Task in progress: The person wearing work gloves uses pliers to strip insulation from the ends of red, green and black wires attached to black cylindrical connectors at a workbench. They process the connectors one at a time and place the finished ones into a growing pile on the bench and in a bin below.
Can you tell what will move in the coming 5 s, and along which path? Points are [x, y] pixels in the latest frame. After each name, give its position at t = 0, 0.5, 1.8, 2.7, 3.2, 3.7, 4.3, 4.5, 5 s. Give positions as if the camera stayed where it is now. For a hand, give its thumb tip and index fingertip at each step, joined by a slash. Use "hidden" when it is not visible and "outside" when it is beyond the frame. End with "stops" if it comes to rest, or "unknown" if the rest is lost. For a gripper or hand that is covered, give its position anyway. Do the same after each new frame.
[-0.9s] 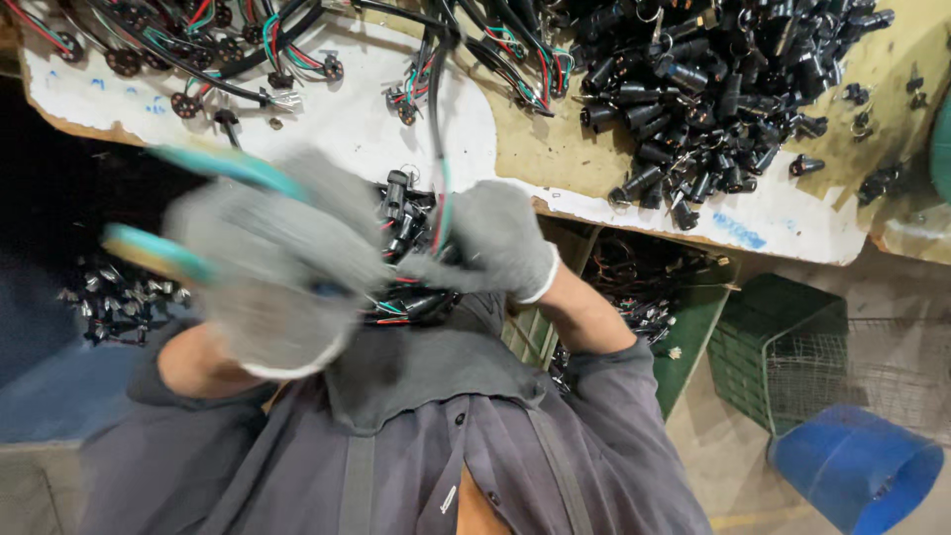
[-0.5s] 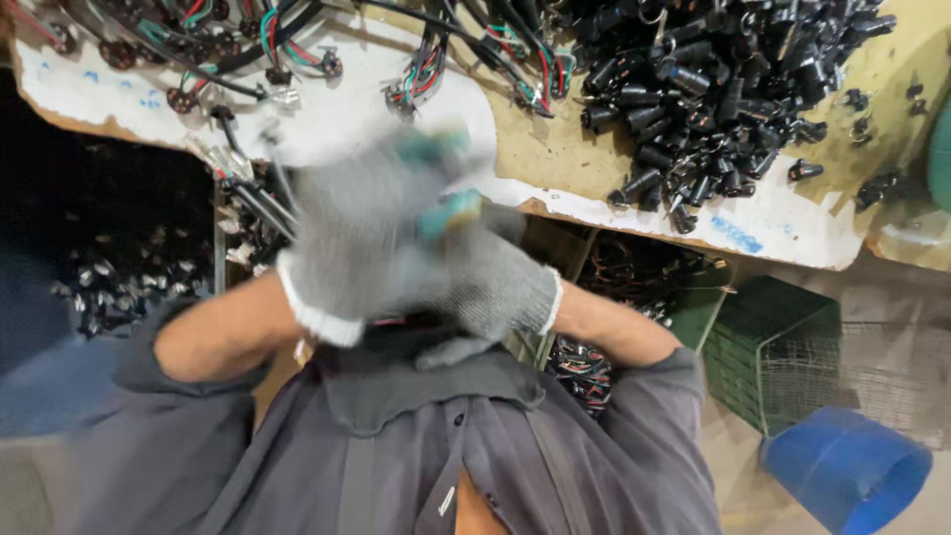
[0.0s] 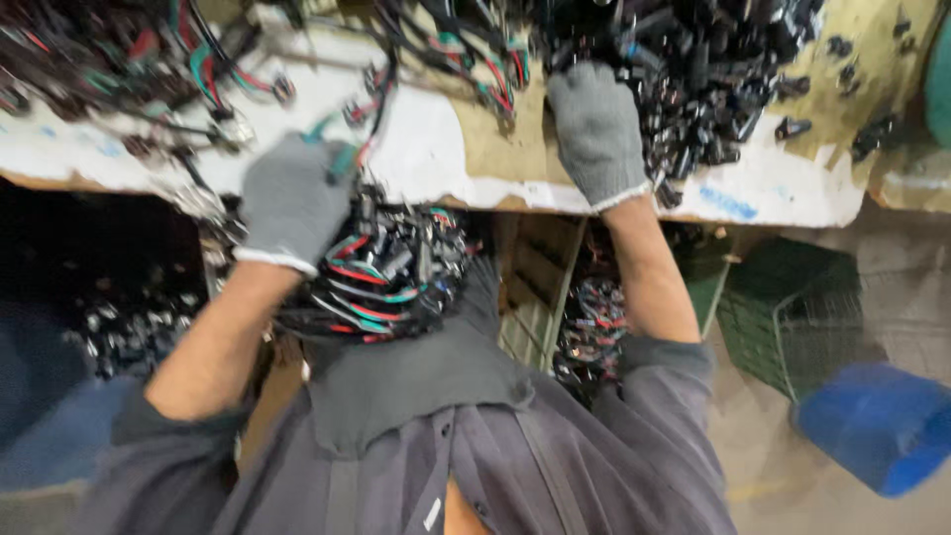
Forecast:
teal-handled pliers: [330, 152] [371, 136] [382, 226] [373, 97] [390, 182] [365, 157] [331, 123] [346, 152] [346, 148]
black cylindrical connector: hidden [562, 119] [452, 248] hidden hidden hidden hidden hidden hidden
pile of black connectors: [698, 74] [698, 74] [698, 74] [698, 74] [698, 74] [674, 105] [643, 78] [593, 71] [603, 55]
black cable with colored wires: [380, 104] [392, 100] [438, 168] hidden hidden hidden hidden hidden hidden
left hand: [354, 163]/[344, 156] [390, 164]/[367, 127] [418, 250]/[420, 230] [401, 96]/[376, 74] [355, 172]/[349, 164] [280, 37]/[267, 18] [349, 130]/[341, 122] [352, 182]/[348, 159] [369, 173]/[363, 159]
right hand: [556, 108]/[560, 90] [558, 112]/[543, 105] [417, 292]/[398, 221] [419, 332]/[401, 314] [410, 355]/[391, 340] [621, 164]/[740, 82] [499, 94]/[607, 35] [517, 107]/[608, 32] [488, 180]/[518, 160]

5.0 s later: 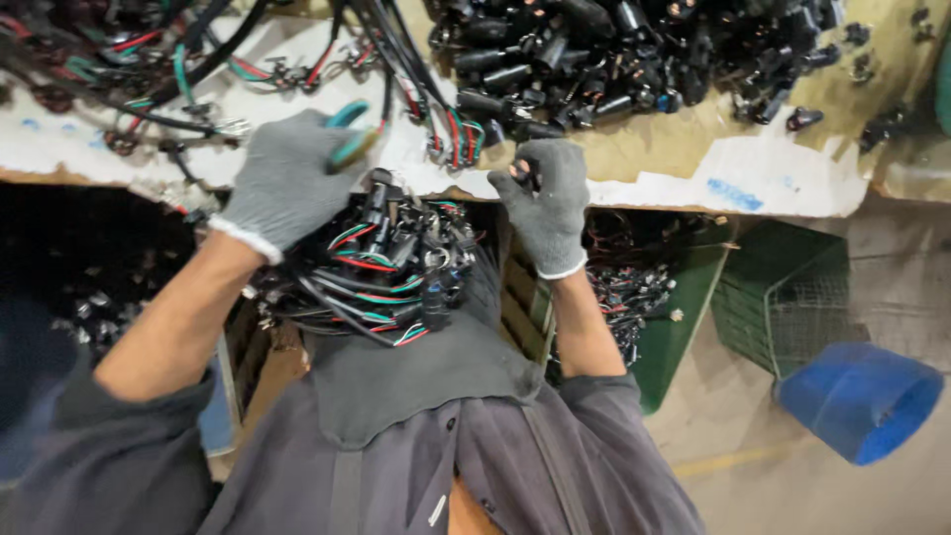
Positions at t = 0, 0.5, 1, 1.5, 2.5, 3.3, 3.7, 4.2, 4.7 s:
teal-handled pliers: [346, 137] [331, 119] [345, 169] [376, 206] [437, 120] [363, 127] [394, 188] [360, 202] [268, 324]
black cylindrical connector: [525, 174] [494, 200] [461, 227] [447, 235] hidden hidden hidden hidden hidden
black cylindrical connector: hidden hidden hidden hidden hidden [508, 171] [455, 242] [456, 245] hidden
black cable with colored wires: [386, 97] [370, 85] [427, 170] [442, 159] [465, 171] hidden hidden hidden hidden
black cable with colored wires: hidden hidden hidden hidden hidden [379, 70] [450, 152] [444, 165] [391, 168]
left hand: [371, 163]/[363, 148] [340, 139]/[351, 118] [418, 211]/[427, 176] [434, 229]/[443, 200] [454, 143]/[404, 129] [365, 158]/[373, 133] [432, 223]/[440, 180] [422, 240]/[419, 214] [391, 354]/[397, 339]
right hand: [492, 172]/[524, 152] [486, 210]/[483, 204] [432, 278]/[445, 202] [407, 272]/[401, 198] [496, 219]/[504, 212] [495, 150]/[480, 157] [421, 287]/[419, 185] [410, 283]/[425, 221] [416, 291]/[406, 258]

